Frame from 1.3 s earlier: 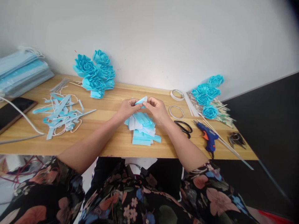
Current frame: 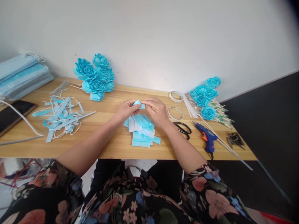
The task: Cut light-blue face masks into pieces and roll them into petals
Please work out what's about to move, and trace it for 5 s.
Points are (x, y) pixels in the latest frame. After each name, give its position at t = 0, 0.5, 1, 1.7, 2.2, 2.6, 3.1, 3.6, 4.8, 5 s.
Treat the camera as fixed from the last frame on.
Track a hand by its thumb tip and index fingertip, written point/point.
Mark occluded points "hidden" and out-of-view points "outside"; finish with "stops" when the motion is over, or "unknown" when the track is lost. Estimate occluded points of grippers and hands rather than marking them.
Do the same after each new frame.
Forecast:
right hand: (147, 105)/(139, 104) (143, 105)/(140, 104) (143, 105)/(143, 96) (144, 103)/(142, 99) stops

